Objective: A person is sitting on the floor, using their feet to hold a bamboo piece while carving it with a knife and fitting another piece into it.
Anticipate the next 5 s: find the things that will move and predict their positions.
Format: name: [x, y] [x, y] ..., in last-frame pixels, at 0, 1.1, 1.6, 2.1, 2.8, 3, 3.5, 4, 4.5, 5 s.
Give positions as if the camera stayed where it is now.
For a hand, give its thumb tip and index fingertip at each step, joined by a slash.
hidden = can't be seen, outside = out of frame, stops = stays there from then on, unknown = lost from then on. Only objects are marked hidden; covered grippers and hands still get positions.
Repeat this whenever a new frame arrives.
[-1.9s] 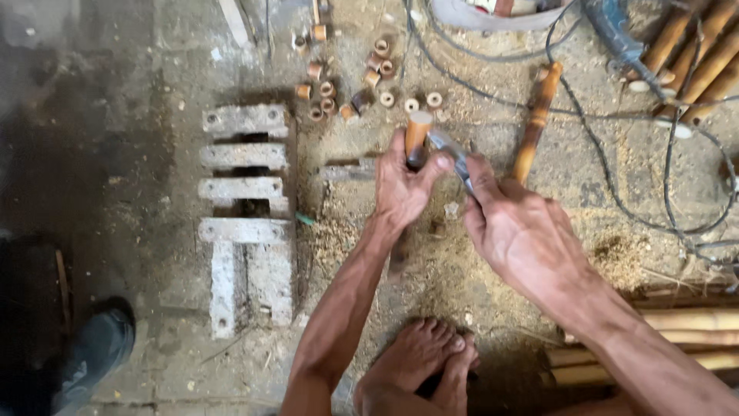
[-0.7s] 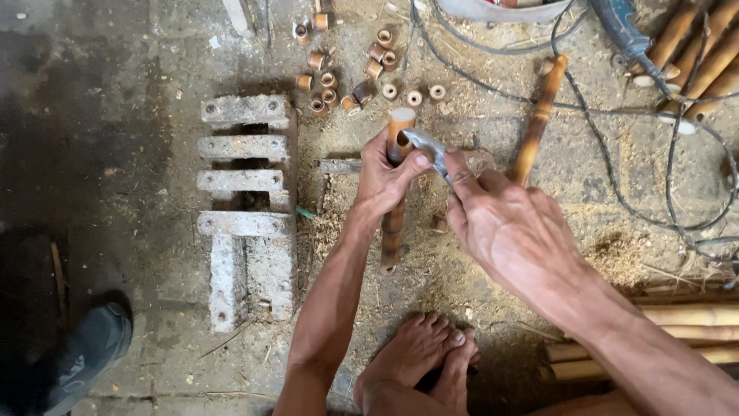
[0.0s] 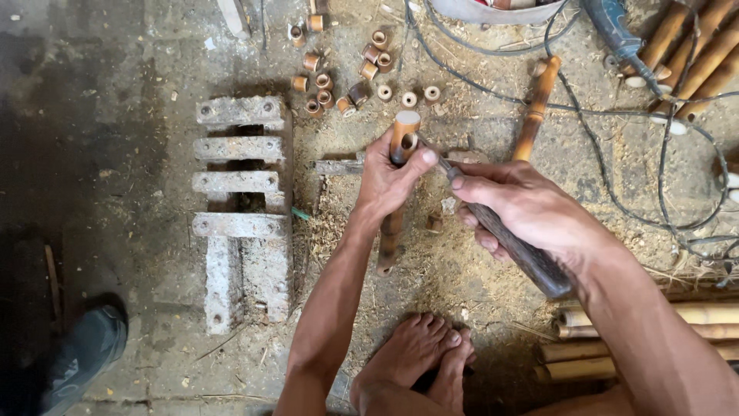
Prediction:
scorched bamboo tube with side hole: [396, 192] [411, 169] [407, 170] [400, 170] [406, 169] [408, 167] [424, 201] [427, 193] [425, 191] [420, 196]
carving knife with dark handle: [491, 220] [500, 217] [483, 200] [483, 248] [472, 218] stops
short bamboo socket piece: [434, 223] [434, 223] [434, 223] [434, 223] [446, 187] [460, 155] [482, 102] [466, 86] [459, 85] [455, 90]
weathered wooden slat: [369, 165] [369, 165] [369, 165] [369, 165] [392, 132] [405, 116] stops
left hand: [432, 153]/[417, 155] [451, 148]/[424, 149] [443, 150]/[422, 140] [418, 165]/[401, 131] [428, 141]/[424, 136] [437, 125]/[437, 131] [444, 142]/[451, 143] [447, 138]/[447, 117] [448, 141]/[448, 113] [455, 158]/[447, 117]
right hand: [458, 194]/[446, 194] [470, 181]/[466, 164] [475, 207]/[482, 172] [473, 259]/[488, 247] [434, 215]/[447, 197] [453, 185]/[460, 174] [472, 151]/[478, 127] [469, 142]/[477, 120] [466, 139]/[477, 123] [459, 141]/[471, 126]

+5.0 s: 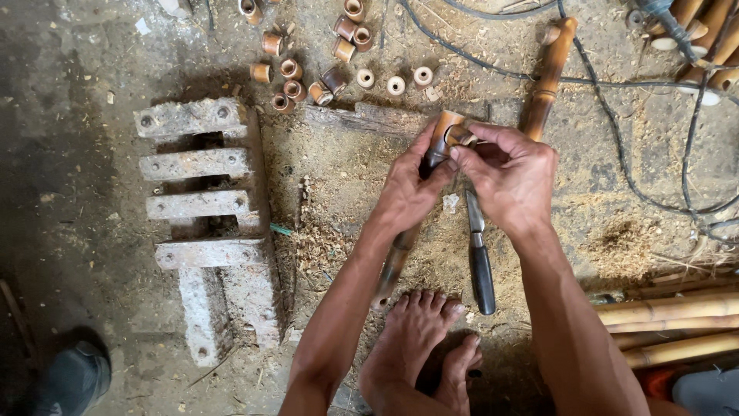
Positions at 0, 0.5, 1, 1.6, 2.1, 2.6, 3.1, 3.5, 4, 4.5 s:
scorched bamboo tube with side hole: [415, 210] [413, 230] [411, 224] [410, 196] [429, 183] [446, 177] [452, 177] [436, 162] [436, 168] [445, 169]
carving knife with dark handle: [479, 252] [479, 252] [479, 252] [478, 250] [560, 209] [671, 183] [683, 207] [649, 197] [641, 177] [658, 145]
short bamboo socket piece: [461, 136] [452, 140] [456, 140] [470, 295] stops
left hand: [453, 164]/[441, 114] [450, 166]/[441, 121] [450, 166]/[443, 126] [444, 159]/[437, 139] [474, 152]/[457, 131] [475, 162]/[467, 135] [475, 165]/[466, 138] [462, 157]/[447, 142] [462, 158]/[448, 144] [467, 171]/[453, 153]
right hand: [458, 148]/[471, 127] [458, 141]/[465, 127] [456, 142]/[462, 129] [458, 264]/[480, 248] [543, 190]/[523, 187] [552, 166]/[549, 147] [515, 165]/[553, 136] [520, 147]/[518, 146] [496, 157]/[508, 114] [528, 142]/[541, 141]

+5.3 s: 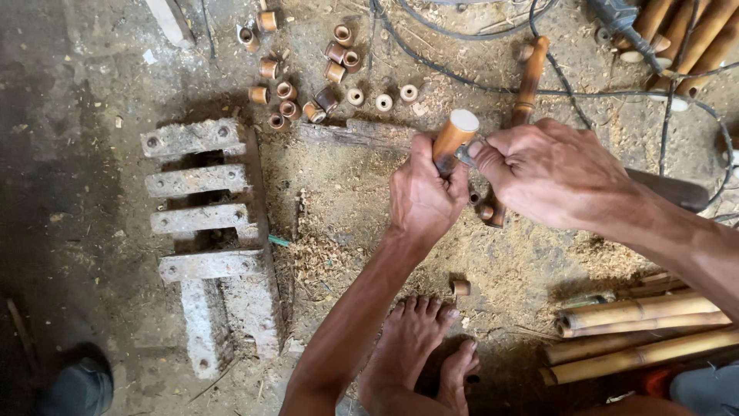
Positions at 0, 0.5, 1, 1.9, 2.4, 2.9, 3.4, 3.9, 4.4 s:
scorched bamboo tube with side hole: [436, 179] [437, 181] [433, 160] [409, 180] [417, 234] [423, 229] [423, 230] [419, 227] [415, 229]
carving knife with dark handle: [600, 179] [610, 131] [540, 206] [539, 270] stops
short bamboo socket piece: [461, 287] [461, 287] [461, 287] [458, 281] [486, 159] [467, 159] [468, 149] [466, 152] [459, 154]
left hand: [454, 165]/[437, 150] [447, 168]/[440, 145] [457, 144]/[436, 128] [423, 154]/[415, 118] [434, 170]/[434, 141] [446, 170]/[440, 131] [449, 172]/[439, 130] [448, 183]/[438, 137] [447, 185]/[436, 139]
right hand: [475, 152]/[479, 147] [500, 148]/[535, 172] [509, 161]/[509, 185] [461, 270]/[475, 254] [486, 177]/[482, 148] [478, 160]/[477, 140] [470, 169]/[482, 147] [469, 169]/[479, 145] [464, 172]/[466, 152]

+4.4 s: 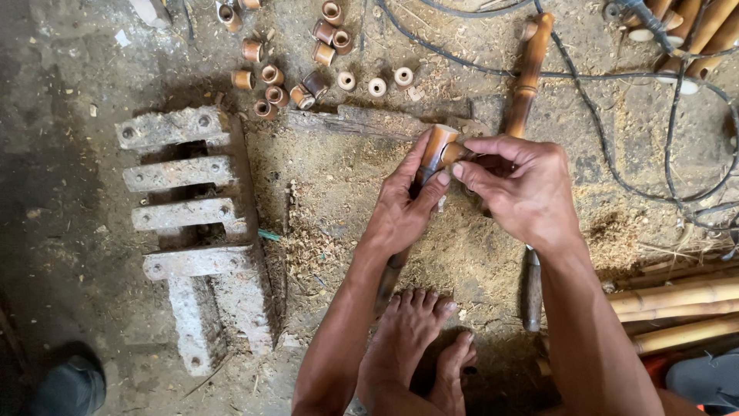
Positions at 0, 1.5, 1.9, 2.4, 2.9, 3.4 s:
scorched bamboo tube with side hole: [409, 225] [403, 225] [398, 221] [396, 224] [402, 226] [380, 247]
short bamboo socket piece: [455, 154] [448, 162] [447, 156] [432, 155] [434, 160] [431, 150]
weathered wooden slat: [379, 124] [379, 124] [382, 172] [375, 165] stops
left hand: [443, 179]/[431, 129] [432, 163]/[434, 122] [416, 168]/[421, 151] [437, 157]/[431, 154] [441, 159]/[434, 152] [428, 161]/[434, 146]
right hand: [460, 166]/[463, 144] [431, 161]/[447, 153] [415, 148]/[430, 144] outside outside [457, 194]/[466, 190]

